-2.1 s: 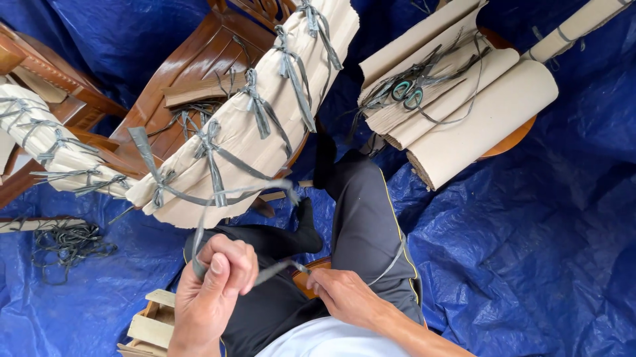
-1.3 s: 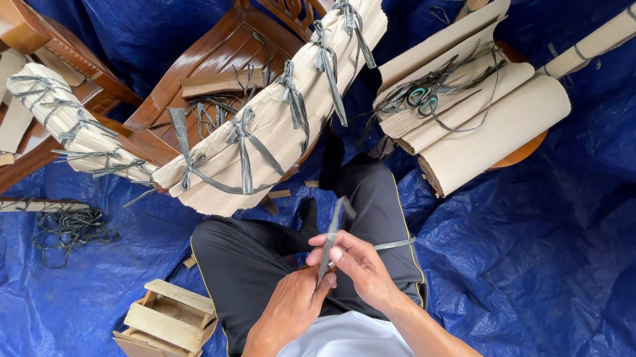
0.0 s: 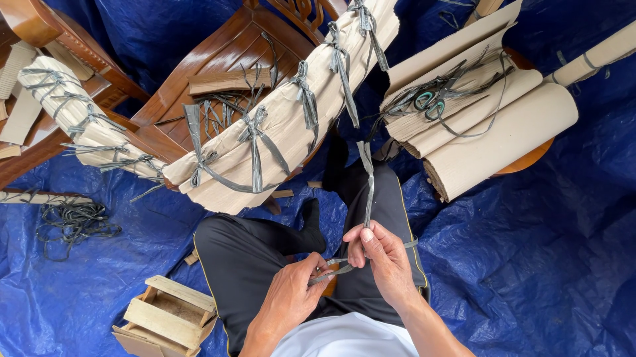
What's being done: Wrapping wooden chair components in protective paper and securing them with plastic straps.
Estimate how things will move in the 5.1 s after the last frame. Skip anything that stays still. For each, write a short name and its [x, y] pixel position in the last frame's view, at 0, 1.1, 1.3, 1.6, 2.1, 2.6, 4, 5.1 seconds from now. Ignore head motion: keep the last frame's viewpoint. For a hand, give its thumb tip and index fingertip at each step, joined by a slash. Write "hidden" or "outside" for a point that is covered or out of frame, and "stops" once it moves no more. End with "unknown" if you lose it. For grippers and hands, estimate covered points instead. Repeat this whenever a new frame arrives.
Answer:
loose gray plastic strap: [336, 268] [336, 268] [336, 268] [335, 268] [335, 269] [335, 269] [314, 259] [306, 265]
left hand: [330, 277]/[321, 275] [332, 277]/[322, 276] [332, 277]/[322, 277] [333, 277]/[322, 277] [332, 277]/[322, 276] [334, 278]/[323, 276] [313, 265]/[305, 266] [321, 260]/[302, 278]
right hand: [367, 230]/[346, 240] [368, 229]/[348, 239] [368, 228]/[349, 238] [367, 228]/[349, 238] [373, 224]/[354, 235] [373, 221]/[354, 232] [370, 210]/[355, 219] [331, 197]/[323, 207]

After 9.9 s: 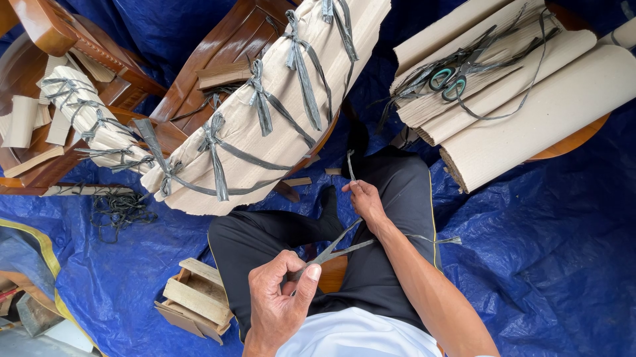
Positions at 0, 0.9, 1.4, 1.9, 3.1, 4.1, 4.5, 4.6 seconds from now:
loose gray plastic strap: [320, 259] [321, 259] [321, 259] [322, 262] [350, 263] [330, 251] [331, 247] [336, 257]
left hand: [317, 265]/[303, 284] [319, 265]/[305, 285] [318, 266]/[304, 286] [323, 270]/[309, 285] [348, 246]/[335, 222] [314, 251]/[315, 246] [318, 244]/[320, 240] [317, 243]/[319, 239]
right hand: [353, 180]/[344, 192] [352, 181]/[344, 192] [353, 181]/[344, 192] [353, 181]/[344, 191] [353, 187]/[344, 192] [347, 214]/[342, 218] stops

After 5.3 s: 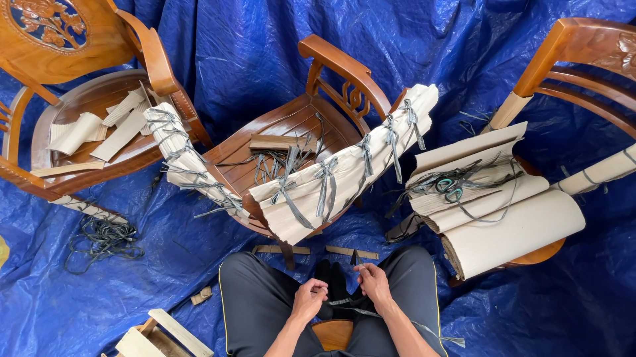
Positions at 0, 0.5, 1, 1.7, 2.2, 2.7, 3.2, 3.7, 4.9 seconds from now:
loose gray plastic strap: [340, 301] [339, 297] [339, 297] [339, 297] [340, 298] [338, 296] [354, 297] [361, 267] hidden
left hand: [324, 289]/[326, 287] [325, 289]/[327, 287] [326, 289]/[327, 287] [326, 289]/[328, 287] [325, 288]/[327, 286] [324, 287]/[326, 285] [317, 301]/[320, 293] [343, 94]/[341, 93] [343, 184]/[340, 182]
right hand: [361, 266]/[354, 270] [362, 266]/[354, 270] [361, 265]/[355, 270] [361, 265]/[354, 270] [361, 265]/[354, 270] [362, 262]/[354, 267] [382, 240]/[375, 239] [386, 204]/[382, 202] [362, 186]/[353, 189]

